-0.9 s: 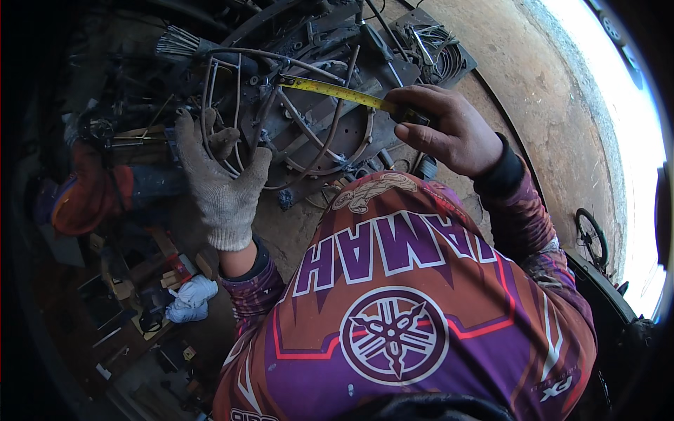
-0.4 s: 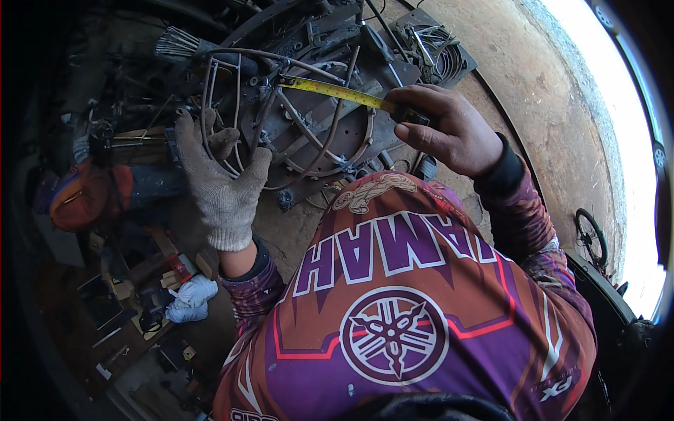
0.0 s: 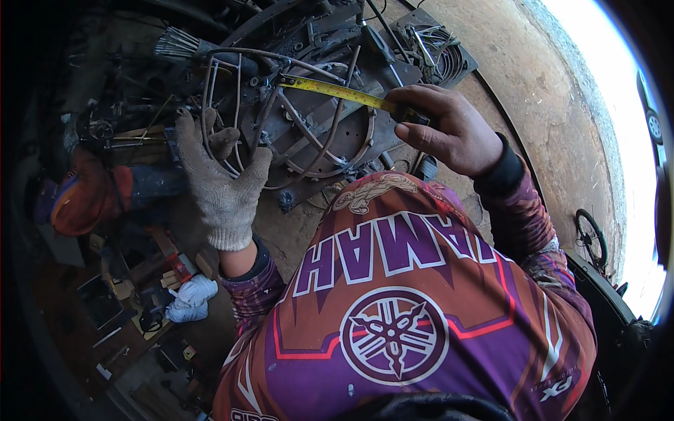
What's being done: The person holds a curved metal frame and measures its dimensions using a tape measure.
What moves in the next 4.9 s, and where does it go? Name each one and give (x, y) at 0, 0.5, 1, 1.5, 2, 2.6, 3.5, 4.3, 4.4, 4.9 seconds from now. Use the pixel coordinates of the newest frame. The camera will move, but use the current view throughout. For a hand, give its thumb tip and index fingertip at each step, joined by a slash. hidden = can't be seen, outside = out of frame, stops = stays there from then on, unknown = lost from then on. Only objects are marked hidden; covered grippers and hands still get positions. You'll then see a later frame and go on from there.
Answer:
curved metal rod frame: (279, 116) (273, 112) (286, 107) (312, 121) (328, 104) (342, 105) (354, 106) stops
tape measure with yellow blade: (409, 114) (427, 112) (374, 125) (374, 124) (403, 129) (470, 109) (462, 118) (461, 123) (461, 123) (457, 116)
left hand: (262, 154)/(187, 115) (288, 149)/(232, 109) (339, 157)/(326, 118) (341, 160)/(271, 115) (322, 150)/(282, 96) (355, 157)/(278, 83) (358, 166)/(280, 94) (362, 171)/(282, 99) (365, 170)/(282, 98) (360, 164)/(279, 93)
right hand: (398, 132)/(388, 98) (427, 122)/(415, 102) (377, 103)/(347, 100) (373, 98)/(345, 95) (420, 117)/(374, 106) (459, 118)/(441, 91) (444, 129)/(436, 99) (445, 135)/(435, 104) (445, 134)/(435, 105) (440, 128)/(431, 99)

